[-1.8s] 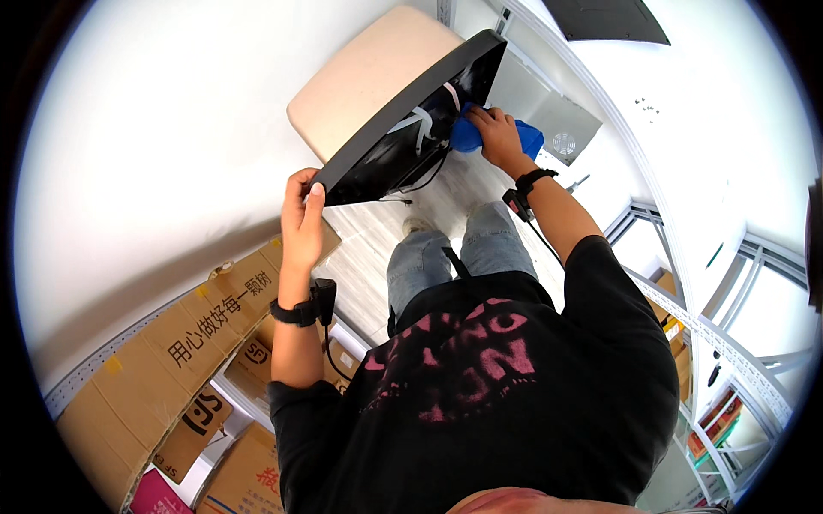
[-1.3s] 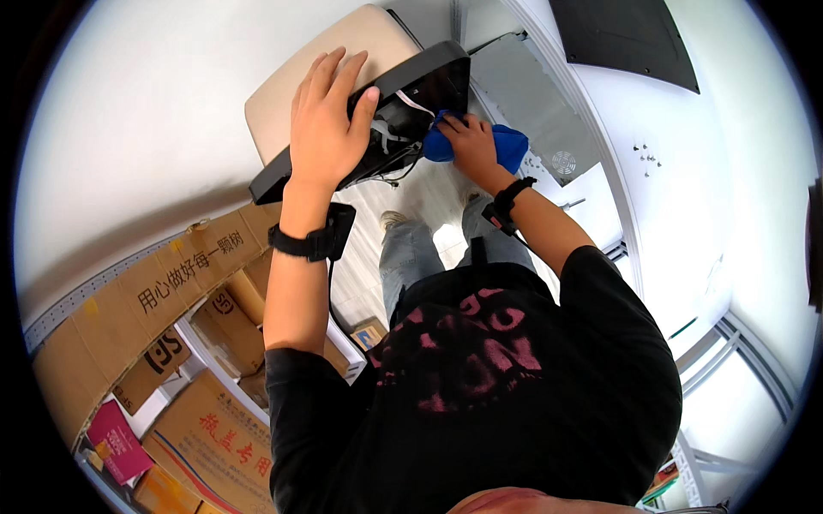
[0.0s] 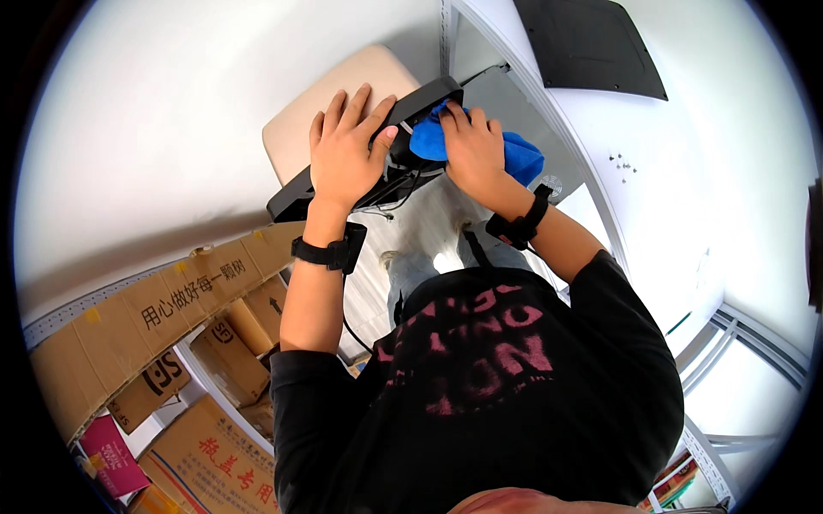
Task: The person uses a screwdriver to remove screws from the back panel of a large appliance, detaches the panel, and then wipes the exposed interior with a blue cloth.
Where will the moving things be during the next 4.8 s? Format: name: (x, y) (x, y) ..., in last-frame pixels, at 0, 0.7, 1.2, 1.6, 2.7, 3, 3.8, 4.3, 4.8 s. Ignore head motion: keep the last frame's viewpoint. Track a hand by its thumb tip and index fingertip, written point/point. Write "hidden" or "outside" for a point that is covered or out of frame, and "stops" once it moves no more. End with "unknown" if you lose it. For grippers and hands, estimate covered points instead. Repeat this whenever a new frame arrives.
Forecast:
blue cloth: (473, 148) (463, 147) (456, 154) (464, 152) (455, 182) (453, 159) (456, 172) (449, 165) (455, 184)
right hand: (457, 153)/(447, 115) (458, 151)/(445, 114) (456, 159)/(445, 128) (460, 155)/(445, 126) (460, 183)/(449, 149) (453, 162)/(444, 132) (463, 178)/(451, 148) (452, 168)/(445, 138) (457, 185)/(451, 154)

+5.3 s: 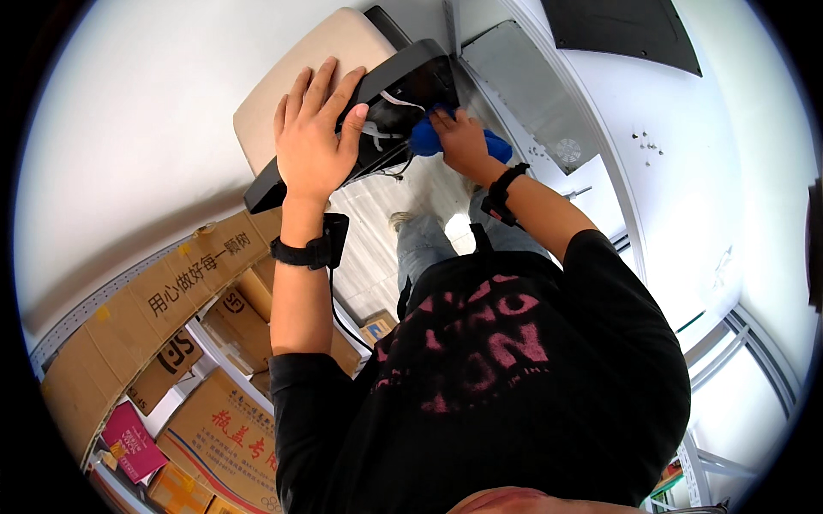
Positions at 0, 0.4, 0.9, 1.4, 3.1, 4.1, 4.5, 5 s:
blue cloth: (457, 140) (472, 137) (473, 139) (427, 116) (424, 129) (432, 134) (445, 141) (401, 135)
right hand: (450, 140)/(433, 115) (461, 139)/(445, 115) (468, 144)/(449, 116) (450, 127)/(432, 86) (436, 133)/(434, 98) (442, 137)/(440, 107) (455, 149)/(440, 120) (405, 142)/(380, 120)

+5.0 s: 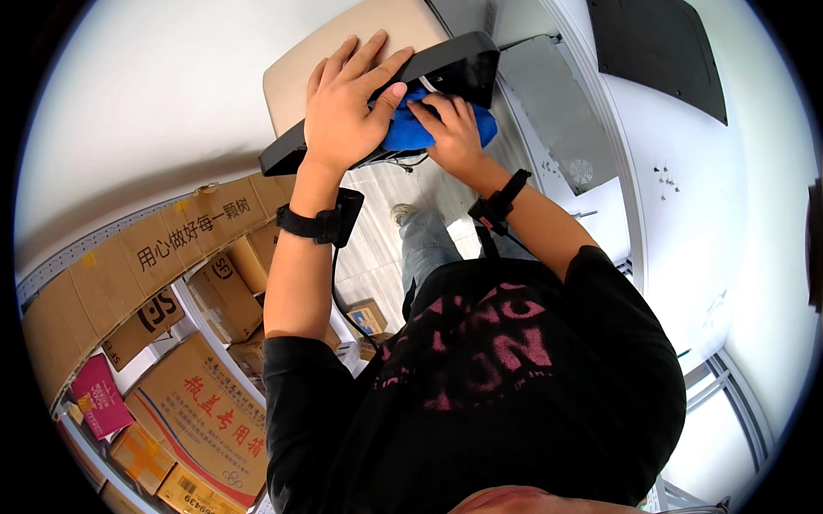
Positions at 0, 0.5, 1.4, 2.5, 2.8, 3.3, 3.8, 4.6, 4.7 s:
blue cloth: (431, 125) (441, 119) (449, 128) (363, 140) (347, 144) (342, 155) (377, 163) (437, 165) (437, 161)
left hand: (404, 84)/(411, 52) (402, 82)/(411, 49) (358, 118)/(377, 61) (322, 113)/(343, 87) (317, 113)/(334, 86) stops
right hand: (433, 132)/(412, 106) (450, 122)/(440, 96) (460, 129)/(445, 103) (374, 152)/(382, 121) (360, 159)/(364, 126) (346, 168)/(351, 140) (382, 167)/(384, 139) (430, 166)/(419, 141) (430, 161)/(419, 138)

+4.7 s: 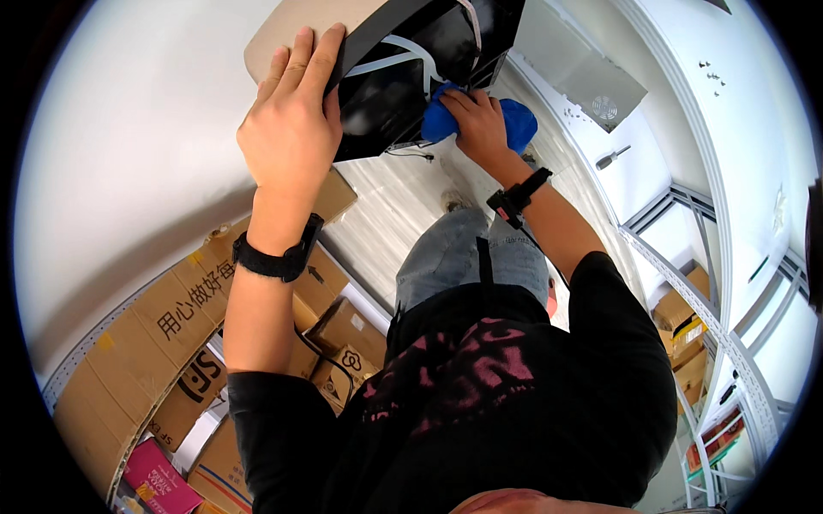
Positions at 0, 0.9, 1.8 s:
blue cloth: (473, 120) (453, 133) (417, 146)
left hand: (318, 72)/(339, 27) (331, 69)/(353, 20) (359, 160)/(342, 145)
right hand: (464, 123)/(445, 99) (444, 138)/(421, 115) (423, 145)/(416, 133)

